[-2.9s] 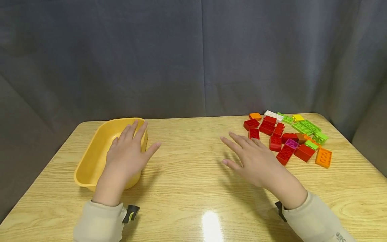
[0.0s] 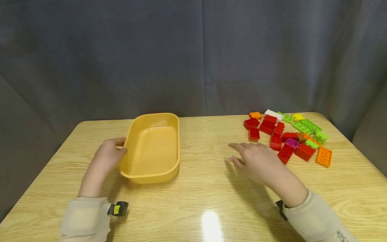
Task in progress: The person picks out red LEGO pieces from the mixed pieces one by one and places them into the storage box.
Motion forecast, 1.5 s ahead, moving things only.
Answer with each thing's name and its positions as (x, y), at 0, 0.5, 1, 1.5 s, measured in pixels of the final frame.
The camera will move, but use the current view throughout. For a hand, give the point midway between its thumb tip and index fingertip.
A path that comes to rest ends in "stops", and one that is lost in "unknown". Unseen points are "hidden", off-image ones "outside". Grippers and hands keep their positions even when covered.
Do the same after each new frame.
right hand: (228, 151) (234, 148) (251, 140) (270, 137)

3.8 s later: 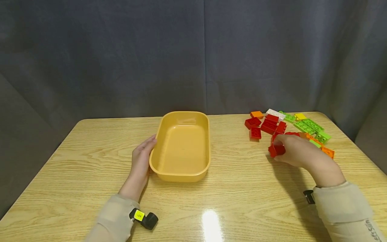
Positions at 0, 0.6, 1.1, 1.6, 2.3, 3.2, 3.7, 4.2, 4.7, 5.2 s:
yellow plastic storage box: (182, 147) (193, 147) (204, 150) stops
long red LEGO brick: (278, 151) (273, 147) (266, 142) (250, 143) (204, 156) (207, 168) stops
left hand: (160, 136) (170, 138) (179, 142) stops
right hand: (270, 151) (265, 149) (258, 144) (242, 143) (204, 156) (206, 165) (205, 155) (220, 137) (229, 131) (236, 132)

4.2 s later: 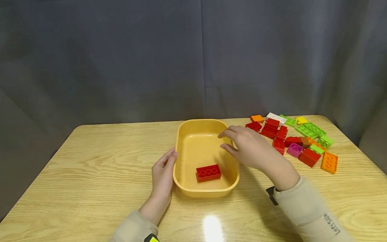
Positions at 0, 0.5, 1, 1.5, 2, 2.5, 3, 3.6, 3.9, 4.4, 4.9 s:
small square red LEGO brick: (255, 139) (255, 139) (255, 139) (255, 139) (255, 139) (255, 139) (255, 139) (255, 143) (255, 144) (249, 145) (245, 140)
right hand: (220, 143) (229, 136) (236, 137) (240, 136) (243, 138) (244, 142) (248, 141) (248, 144) (247, 145) (241, 146) (238, 140)

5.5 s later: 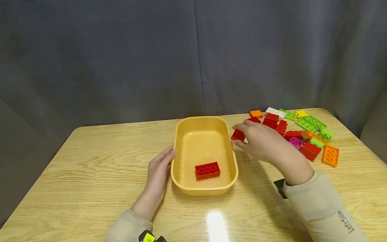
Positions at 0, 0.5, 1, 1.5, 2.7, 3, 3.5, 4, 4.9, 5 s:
small square red LEGO brick: (238, 136) (234, 138) (227, 139) (217, 148) (215, 153) (216, 153) (219, 155) stops
right hand: (232, 136) (228, 138) (222, 140) (211, 149) (211, 152) (213, 150) (213, 149) (221, 142) (238, 136) (241, 136)

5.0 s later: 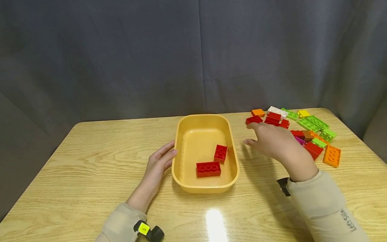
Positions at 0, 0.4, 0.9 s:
right hand: (243, 134) (253, 135) (268, 141)

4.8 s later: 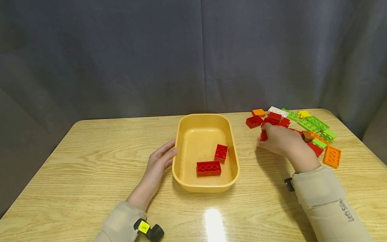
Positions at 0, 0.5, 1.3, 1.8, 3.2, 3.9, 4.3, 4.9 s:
medium red LEGO brick: (264, 136) (254, 136) (240, 130) (227, 134) (217, 135) stops
right hand: (258, 138) (247, 138) (234, 130) (221, 134) (218, 138) (224, 131) (233, 123) (258, 126)

